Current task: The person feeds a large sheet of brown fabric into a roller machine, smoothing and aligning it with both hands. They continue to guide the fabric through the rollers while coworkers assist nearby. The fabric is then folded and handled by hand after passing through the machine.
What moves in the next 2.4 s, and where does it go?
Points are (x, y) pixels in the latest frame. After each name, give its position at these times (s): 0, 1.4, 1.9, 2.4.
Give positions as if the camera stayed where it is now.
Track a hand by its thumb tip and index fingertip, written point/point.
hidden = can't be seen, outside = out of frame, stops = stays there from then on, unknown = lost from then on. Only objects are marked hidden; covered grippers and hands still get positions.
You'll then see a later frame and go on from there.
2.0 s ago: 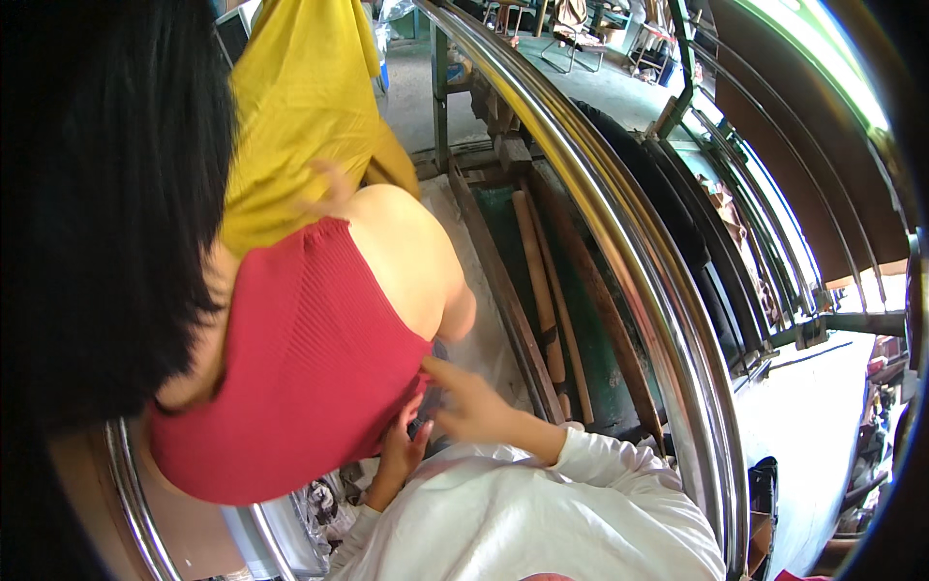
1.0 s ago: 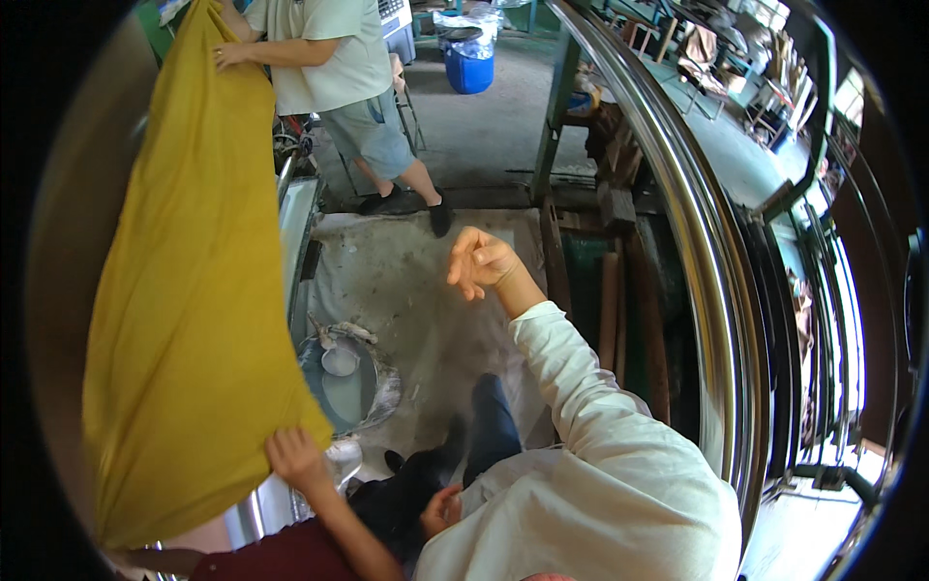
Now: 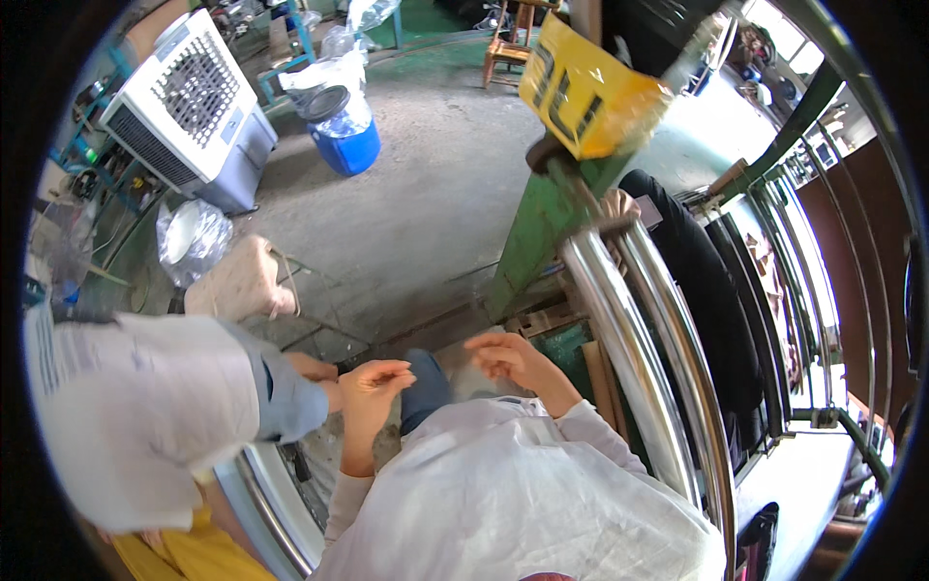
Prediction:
tan fabric sheet: hidden (620, 198) (594, 23) (539, 32)
left hand: (408, 379)/(404, 368) (480, 68)/(482, 70) (550, 37)/(560, 37) (523, 31)/(518, 33)
right hand: (485, 353)/(472, 351) (644, 220)/(644, 221) (580, 23)/(583, 21) (522, 25)/(516, 29)

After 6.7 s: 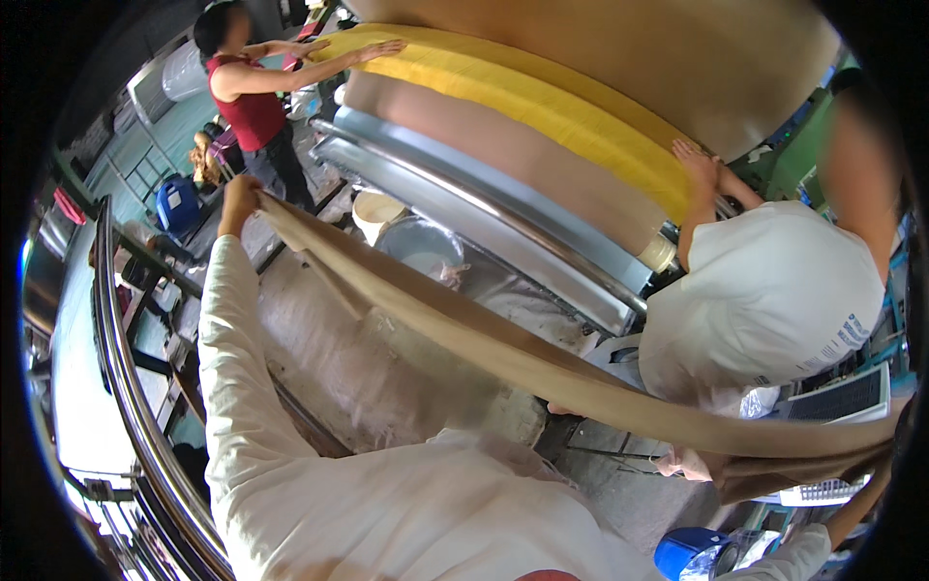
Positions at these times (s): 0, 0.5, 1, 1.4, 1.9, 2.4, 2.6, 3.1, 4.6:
tan fabric sheet: (515, 360) (541, 343) (480, 382) (490, 377) (508, 388) (489, 383) (492, 379) (495, 368) (487, 350)
left hand: (255, 193)/(261, 188) (174, 202)/(173, 203) (162, 212)/(163, 211) (168, 211)/(168, 211) (174, 227)/(175, 226) (171, 224)/(171, 225) (172, 223)/(173, 222) (179, 216)/(180, 215) (176, 209)/(175, 210)

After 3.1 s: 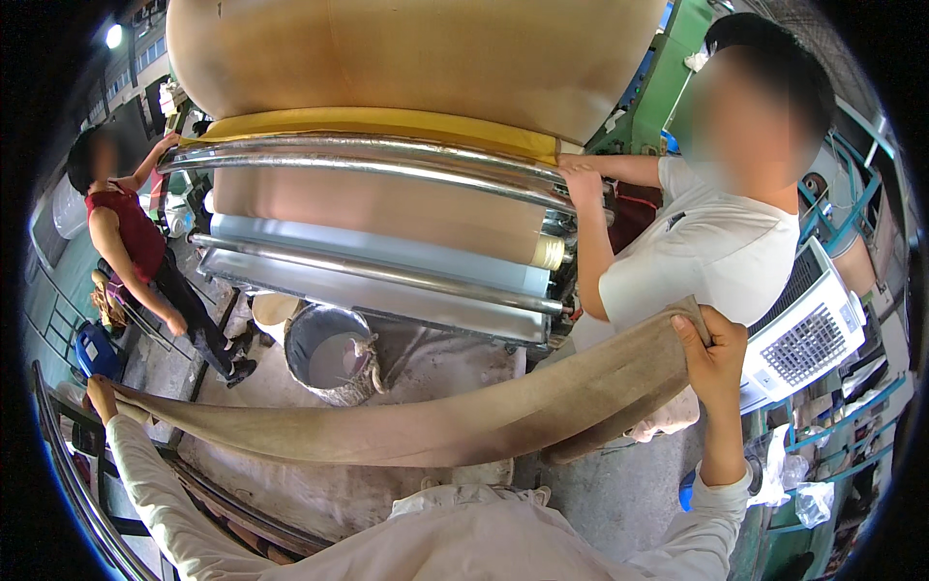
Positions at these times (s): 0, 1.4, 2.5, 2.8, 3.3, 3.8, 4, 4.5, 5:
tan fabric sheet: (428, 433) (414, 419) (430, 161) stops
dark brown fabric sheet: hidden hidden hidden outside outside outside outside (535, 578) (509, 528)
left hand: (99, 376)/(100, 375) (94, 370)/(93, 370) (466, 468)/(466, 466) (470, 435)/(470, 436) (419, 419)/(420, 420) (414, 454)/(412, 454) (425, 460)/(425, 459) (442, 494)/(481, 491) (466, 503)/(478, 486)
right hand: (678, 318)/(686, 320) (665, 299)/(667, 295) (628, 495)/(625, 495) outside outside outside outside (463, 573)/(488, 573) (498, 576)/(539, 557)

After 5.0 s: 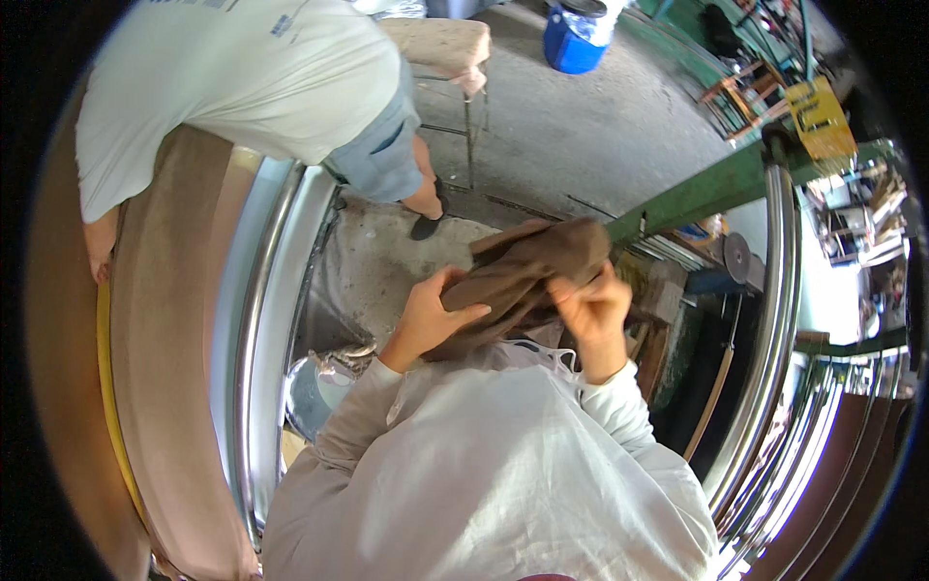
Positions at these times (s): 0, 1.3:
dark brown fabric sheet: (523, 276) (415, 320)
left hand: (485, 305)/(467, 285) (362, 294)/(388, 282)
right hand: (590, 295)/(577, 240) (440, 316)/(446, 296)

